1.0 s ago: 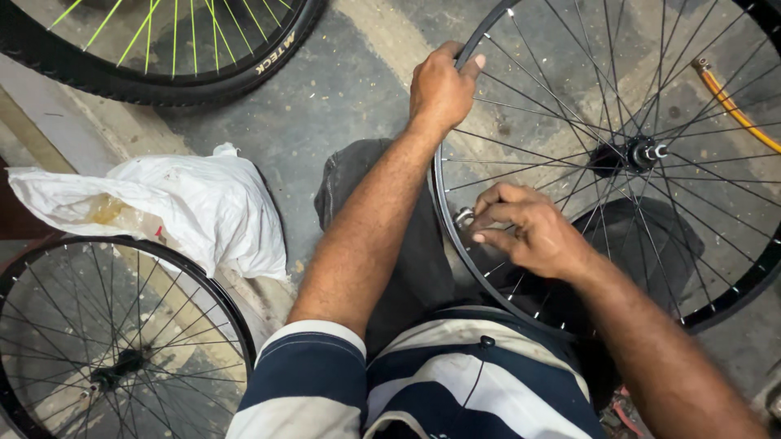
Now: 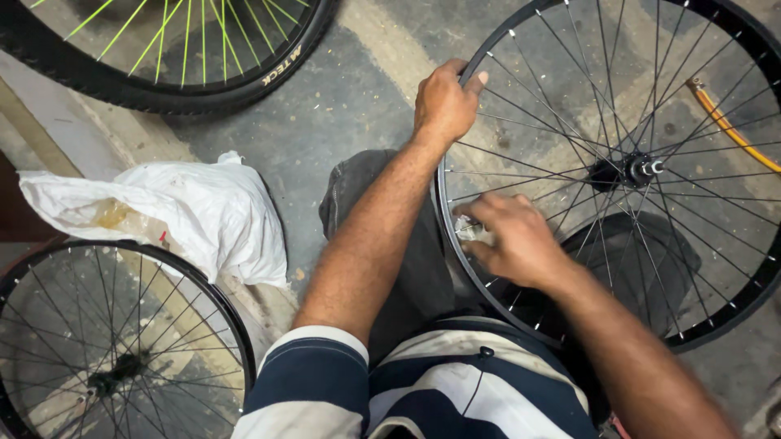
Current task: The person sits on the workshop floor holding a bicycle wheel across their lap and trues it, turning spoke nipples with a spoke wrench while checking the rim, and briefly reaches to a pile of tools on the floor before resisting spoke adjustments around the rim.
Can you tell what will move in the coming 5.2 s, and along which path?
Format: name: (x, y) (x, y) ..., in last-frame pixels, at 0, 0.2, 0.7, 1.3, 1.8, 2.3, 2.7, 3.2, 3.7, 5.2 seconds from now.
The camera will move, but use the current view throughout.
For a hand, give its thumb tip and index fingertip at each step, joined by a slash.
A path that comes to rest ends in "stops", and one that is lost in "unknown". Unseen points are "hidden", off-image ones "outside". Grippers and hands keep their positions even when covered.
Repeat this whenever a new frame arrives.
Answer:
right hand: (473, 247)/(465, 214) (468, 241)/(479, 212) (468, 245)/(464, 209) (459, 242)/(453, 211) (490, 277)/(500, 264) (469, 231)/(471, 220) (470, 248)/(474, 217) (469, 230)/(471, 223) (467, 241)/(471, 223) (477, 255)/(475, 232)

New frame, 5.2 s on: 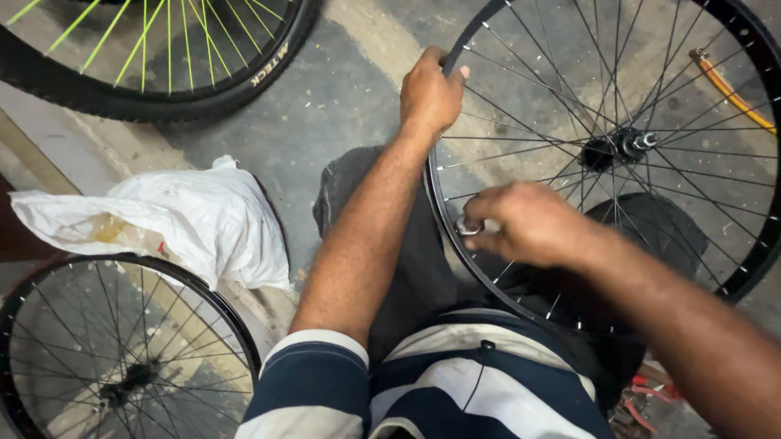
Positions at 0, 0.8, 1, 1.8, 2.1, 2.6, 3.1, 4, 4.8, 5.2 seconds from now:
black bicycle wheel without tire: (614, 149) (612, 149) (614, 148) (610, 147) (611, 147) (610, 147) (611, 154) (614, 154) (593, 157) (594, 150)
round silver spoke wrench: (467, 226) (467, 229) (465, 222) (461, 226) (459, 227) (466, 223) hidden hidden (440, 185) (432, 182)
left hand: (465, 68)/(446, 61) (464, 71)/(446, 60) (464, 68)/(446, 56) (461, 70)/(444, 59) (461, 72)/(443, 58) (464, 70)/(447, 58) (473, 65)/(449, 65) (470, 64)/(453, 55) (463, 56)/(442, 45) (463, 48)/(442, 34)
right hand: (476, 247)/(474, 225) (477, 245)/(473, 221) (474, 243)/(469, 221) (465, 233)/(466, 221) (472, 223)/(473, 213) (470, 244)/(463, 212) (468, 248)/(466, 239) (452, 200)/(454, 190) (443, 202)/(441, 167) (437, 193)/(442, 173)

